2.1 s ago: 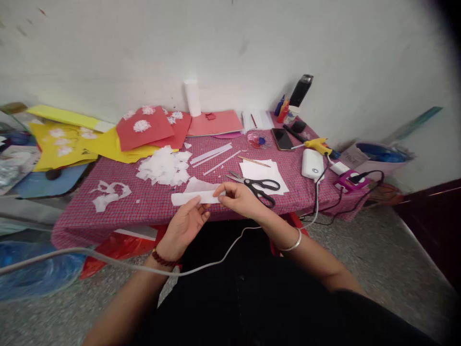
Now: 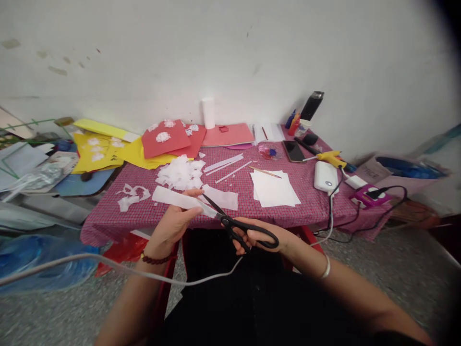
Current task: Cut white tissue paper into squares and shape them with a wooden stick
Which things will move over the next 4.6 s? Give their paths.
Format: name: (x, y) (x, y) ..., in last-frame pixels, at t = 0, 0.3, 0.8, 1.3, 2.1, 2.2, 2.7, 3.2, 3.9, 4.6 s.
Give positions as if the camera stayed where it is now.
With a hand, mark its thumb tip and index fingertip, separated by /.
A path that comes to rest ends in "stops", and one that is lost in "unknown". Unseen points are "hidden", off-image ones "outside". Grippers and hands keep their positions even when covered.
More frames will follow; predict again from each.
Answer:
narrow white tissue paper strip: (184, 201) (184, 199) (193, 202) (204, 207) (204, 208) (205, 207) (206, 209) (207, 208) (210, 207) (212, 209)
left hand: (204, 208)/(202, 193) (204, 208)/(201, 192) (201, 201)/(203, 202) (208, 209)/(212, 213) (199, 195)/(205, 198) (198, 195)/(204, 199) (203, 199)/(207, 207) (202, 198)/(206, 203) (202, 198)/(204, 202) (204, 200)/(202, 197)

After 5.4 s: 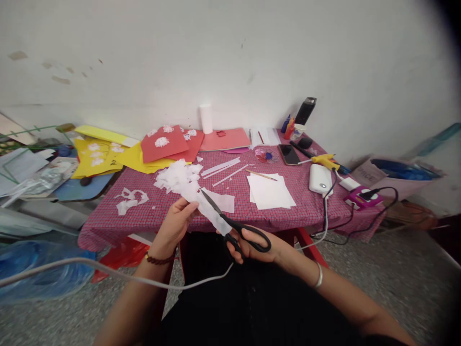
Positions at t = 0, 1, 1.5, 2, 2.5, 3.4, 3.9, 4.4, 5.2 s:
black-handled scissors: (232, 225) (232, 222) (221, 209) (194, 183) (190, 174) (202, 177) (202, 180) (202, 182) (200, 184)
narrow white tissue paper strip: (210, 212) (215, 218) (179, 201) (168, 186) (164, 190) (166, 185) (166, 185) (169, 187) (172, 188)
left hand: (200, 203)/(199, 198) (209, 212)/(210, 209) (185, 190)/(179, 188) (175, 176)/(171, 179) (169, 177)/(170, 178) (156, 167)/(169, 171) (166, 169)/(174, 170) (164, 166)/(178, 171) (170, 164)/(184, 172)
right hand: (246, 231)/(229, 245) (242, 232)/(223, 238) (231, 216)/(223, 223) (196, 184)/(197, 195) (192, 173)/(193, 184) (204, 176)/(205, 187) (206, 177)/(209, 188) (204, 179)/(205, 191) (202, 184)/(199, 192)

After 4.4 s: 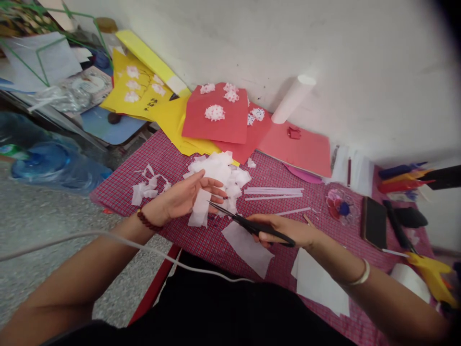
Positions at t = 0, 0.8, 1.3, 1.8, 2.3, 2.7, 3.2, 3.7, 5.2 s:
black-handled scissors: (246, 224) (242, 220) (246, 209) (246, 207) (245, 218) (239, 214) (241, 208) (240, 217) (297, 230)
narrow white tissue paper strip: (200, 208) (204, 210) (208, 200) (206, 198) (200, 191) (204, 195) (203, 191) (201, 190) hidden
left hand: (207, 169)/(220, 186) (215, 170)/(228, 191) (205, 196)/(208, 201) (205, 200)/(203, 198) (199, 192)/(195, 190) (205, 197)/(203, 196) (205, 195)/(203, 192) (205, 194)/(198, 189) (225, 217)/(227, 214)
right hand: (257, 238)/(244, 232) (247, 234)/(234, 225) (259, 219)/(243, 219) (255, 220)/(246, 219) (258, 233)/(241, 226) (248, 228)/(241, 228) (250, 224)/(240, 221) (249, 232)/(238, 227) (324, 255)/(282, 236)

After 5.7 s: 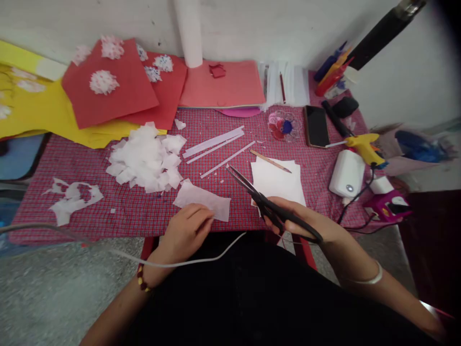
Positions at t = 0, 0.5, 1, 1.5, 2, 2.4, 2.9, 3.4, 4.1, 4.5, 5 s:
black-handled scissors: (265, 204) (271, 216) (270, 205) (274, 209) (244, 205) (246, 208) (239, 206) (240, 207) (238, 213) (236, 208) (235, 207)
wide white tissue paper piece: (203, 200) (216, 206) (204, 172) (207, 168) (194, 167) (197, 174) (201, 175) (199, 177) (191, 176) (197, 181) (201, 184)
left hand: (210, 220)/(216, 217) (218, 199)/(221, 205) (202, 161)/(206, 162) (205, 162)/(204, 151) (203, 169)/(193, 154) (208, 179)/(197, 160) (210, 179)/(198, 161) (210, 182)/(200, 166) (199, 180)/(191, 168) (208, 188)/(202, 174) (211, 190)/(206, 177)
right hand: (286, 226)/(258, 211) (293, 235)/(266, 224) (293, 221)/(256, 213) (297, 231)/(258, 205) (260, 228)/(231, 202) (259, 230)/(236, 205) (248, 224)/(231, 204) (242, 223)/(233, 204) (261, 241)/(229, 213) (251, 227)/(228, 210) (240, 226)/(228, 208)

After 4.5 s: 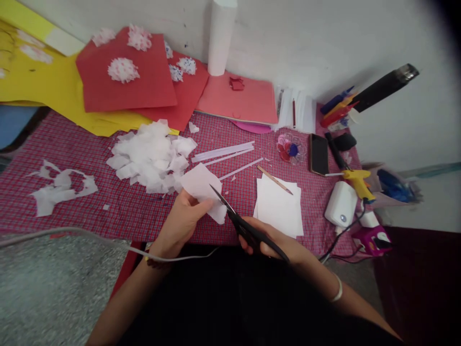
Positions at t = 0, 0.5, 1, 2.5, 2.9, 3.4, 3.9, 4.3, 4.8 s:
black-handled scissors: (242, 225) (241, 223) (239, 223) (235, 214) (235, 215) (233, 214) (243, 199) (224, 219) (192, 197)
wide white tissue paper piece: (205, 189) (208, 193) (207, 186) (214, 191) (212, 192) (208, 200) (200, 199) (164, 204) (129, 198)
curved white tissue offcut: hidden hidden hidden hidden hidden (221, 188) (210, 180) stops
left hand: (217, 199)/(210, 183) (218, 202)/(214, 186) (204, 183)/(202, 169) (204, 180)/(202, 185) (206, 181)/(201, 186) (202, 181)/(199, 186) (201, 190)/(206, 192) (175, 199)/(184, 178) (147, 190)/(158, 179)
right hand: (260, 250)/(231, 224) (247, 246)/(231, 222) (242, 242)/(231, 222) (246, 234)/(228, 217) (244, 236)/(227, 217) (240, 227)/(227, 221) (260, 206)/(235, 206) (244, 242)/(223, 234) (199, 216)/(185, 201)

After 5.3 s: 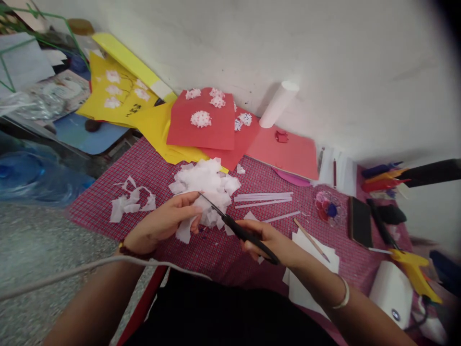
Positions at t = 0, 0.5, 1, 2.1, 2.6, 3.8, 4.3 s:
black-handled scissors: (236, 227) (237, 226) (230, 226) (237, 226) (233, 224) (250, 223) (241, 225)
wide white tissue paper piece: (190, 217) (185, 201) (189, 211) (189, 198) (192, 203) (187, 188) (199, 199)
left hand: (204, 211)/(206, 211) (188, 203)/(191, 200) (199, 208)/(199, 207) (191, 198)/(190, 201) (198, 202)/(195, 208) (193, 185)/(192, 185) (206, 199)/(201, 208)
right hand: (240, 247)/(228, 230) (251, 245)/(230, 232) (242, 247)/(225, 229) (248, 245)/(231, 230) (243, 242)/(227, 228) (269, 240)/(245, 231) (246, 246)/(232, 226)

